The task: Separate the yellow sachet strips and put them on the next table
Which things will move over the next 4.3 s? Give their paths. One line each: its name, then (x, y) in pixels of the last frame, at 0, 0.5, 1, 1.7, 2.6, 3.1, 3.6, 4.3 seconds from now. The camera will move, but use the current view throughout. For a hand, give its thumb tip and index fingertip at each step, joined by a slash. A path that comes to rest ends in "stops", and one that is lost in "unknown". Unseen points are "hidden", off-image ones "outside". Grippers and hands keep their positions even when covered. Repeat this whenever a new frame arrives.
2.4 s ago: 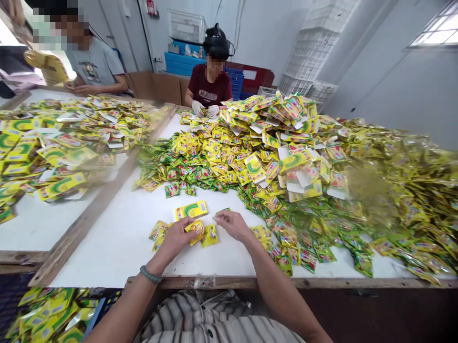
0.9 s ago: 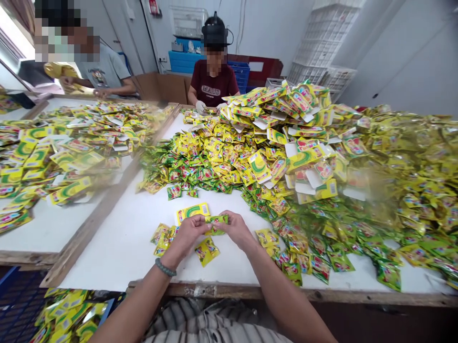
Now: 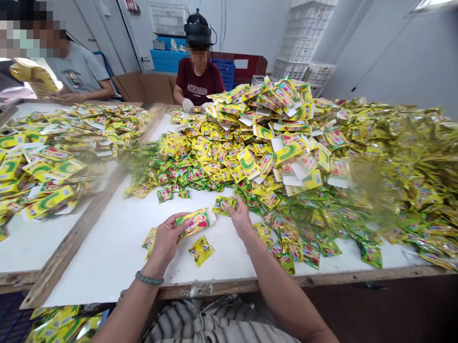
yellow carton: (195, 222) (197, 237) (200, 239) (198, 240) (191, 250) hidden hidden hidden
small bunch of yellow and green sachets: (225, 205) (216, 221) (215, 217) hidden hidden hidden hidden hidden
left hand: (193, 220)/(188, 214) (204, 232)/(200, 223) (208, 232)/(207, 226) (209, 234)/(209, 227) (198, 243)/(201, 234) unknown
right hand: (220, 205)/(224, 202) (212, 219)/(215, 216) (210, 221)/(210, 213) (204, 229)/(206, 227) (198, 238)/(200, 227) (269, 226)/(270, 220) (237, 232)/(240, 216) (230, 253)/(232, 252)

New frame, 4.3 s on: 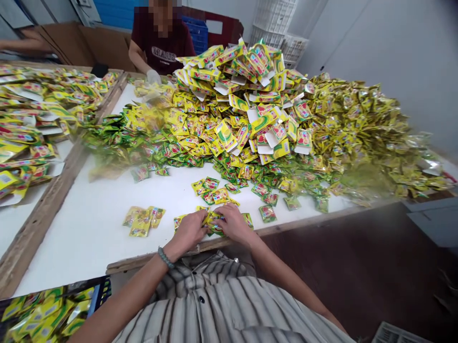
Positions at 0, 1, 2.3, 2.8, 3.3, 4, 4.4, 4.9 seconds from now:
yellow carton: hidden hidden (284, 149) (230, 172) (187, 201) (174, 210) (181, 224) (182, 230)
small bunch of yellow and green sachets: (212, 221) (205, 212) (191, 199) (191, 199) (200, 181) (175, 229) (185, 194) (184, 206)
left hand: (206, 226)/(206, 222) (203, 213)/(196, 201) (202, 205)/(200, 207) (198, 201)/(196, 205) (193, 205)/(192, 205) (174, 204)/(176, 207) (180, 220)/(181, 213) (185, 229)/(185, 222)
right hand: (214, 219)/(215, 217) (215, 210)/(219, 212) (275, 156)/(277, 156) (227, 150)/(228, 148) (200, 181)/(203, 180) (177, 233)/(166, 228) (190, 194)/(189, 189) (185, 207)/(180, 206)

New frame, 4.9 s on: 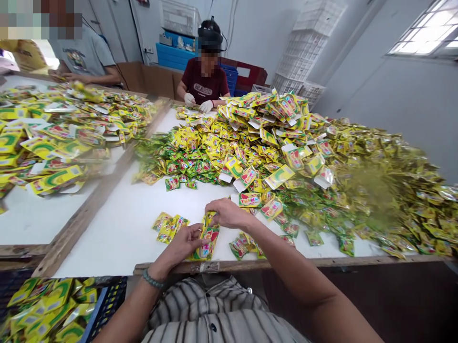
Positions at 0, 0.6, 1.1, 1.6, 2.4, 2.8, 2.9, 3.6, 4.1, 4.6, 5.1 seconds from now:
yellow carton: (206, 243) (203, 244) (200, 248) (55, 181) hidden hidden hidden hidden hidden hidden hidden
yellow carton: (250, 199) (250, 199) (250, 199) (250, 199) (250, 199) (250, 199) (250, 199) (250, 199) (250, 199) (236, 215) (220, 207)
small bunch of yellow and green sachets: hidden hidden hidden hidden (230, 242) (220, 229) (220, 228) (229, 229) (231, 220) (252, 202) (239, 212)
left hand: (212, 242)/(210, 236) (208, 244)/(208, 237) (204, 244)/(201, 238) unknown
right hand: (211, 221)/(207, 219) (210, 228)/(207, 226) (201, 232)/(197, 222) (216, 223)/(210, 215) (232, 241)/(229, 234) (221, 225)/(225, 227) (222, 225)/(226, 229) (228, 227)/(236, 234) (231, 225)/(233, 223) (251, 205)/(255, 203) (238, 213)/(242, 213)

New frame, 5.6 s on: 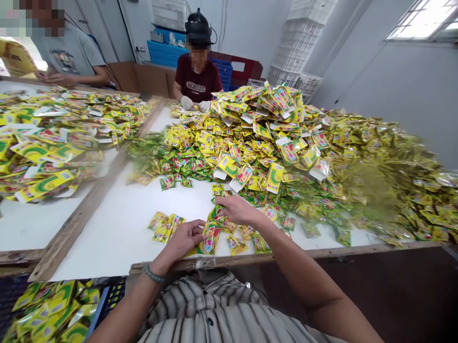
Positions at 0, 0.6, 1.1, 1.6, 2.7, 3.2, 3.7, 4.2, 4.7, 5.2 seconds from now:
yellow carton: hidden hidden hidden hidden (207, 195) (207, 195) (212, 193) (185, 198) (187, 201) (197, 223)
small bunch of yellow and green sachets: hidden hidden hidden (216, 202) (211, 216) (210, 221) (219, 222) (228, 222) (228, 216) hidden
left hand: (212, 237)/(211, 231) (210, 240)/(207, 233) (211, 242)/(207, 236) (144, 183)/(133, 176) (212, 220)/(209, 213) (215, 221)/(212, 218) (206, 195)/(218, 191) (184, 192)/(194, 191) (188, 205)/(187, 200) (198, 219)/(199, 216)
right hand: (220, 212)/(218, 212) (215, 222)/(210, 224) (203, 232)/(201, 218) (228, 205)/(217, 198) (217, 209)/(216, 209) (214, 215)/(211, 214) unknown

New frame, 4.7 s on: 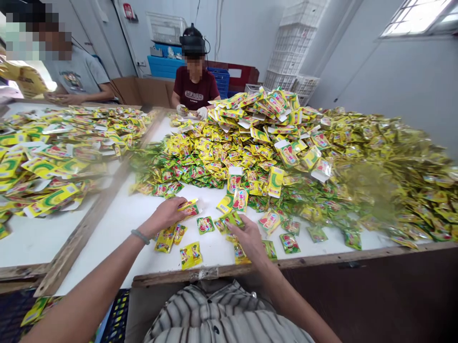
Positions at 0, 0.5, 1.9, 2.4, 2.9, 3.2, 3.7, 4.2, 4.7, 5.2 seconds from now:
yellow carton: (189, 208) (199, 230) (197, 247) (184, 247) (111, 240) (48, 233) stops
small bunch of yellow and green sachets: hidden hidden hidden hidden (233, 225) (225, 227) (213, 228) (210, 225) (211, 231) (210, 230)
left hand: (189, 212)/(189, 207) (200, 226)/(200, 224) (205, 235)/(206, 228) (191, 237)/(189, 233) (182, 209)/(181, 210) (222, 226)/(222, 227) (207, 224)/(208, 227) (204, 224)/(205, 228) (208, 224)/(210, 232) (205, 224)/(208, 228)

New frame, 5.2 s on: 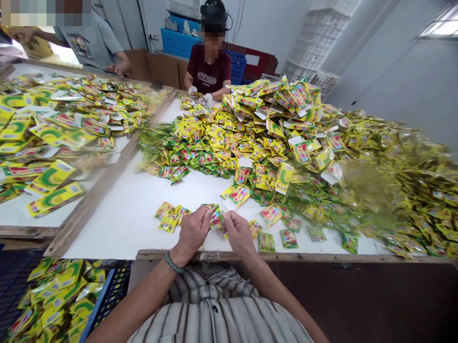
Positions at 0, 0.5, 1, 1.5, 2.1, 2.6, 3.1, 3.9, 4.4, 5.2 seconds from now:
yellow carton: (238, 195) (238, 195) (238, 195) (238, 195) (240, 194) (221, 224) (224, 237) (222, 235) (223, 236) (52, 197)
small bunch of yellow and green sachets: (216, 216) (233, 233) (248, 225) (232, 219) (253, 219) (232, 223) (228, 211) hidden hidden hidden
left hand: (212, 209)/(213, 214) (230, 225)/(227, 232) (224, 225)/(221, 223) (229, 224)/(224, 217) (229, 200)/(223, 200) (219, 213)/(215, 209) (228, 229)/(225, 216) (230, 232)/(225, 221) (229, 235)/(224, 226) (181, 218)/(174, 217)
right hand: (224, 213)/(223, 224) (231, 237)/(237, 244) (246, 223)/(246, 228) (233, 217)/(234, 212) (255, 216)/(252, 215) (228, 223)/(224, 219) (230, 208)/(225, 206) (228, 219)/(226, 223) (223, 225)/(222, 228) (213, 217)/(214, 210)

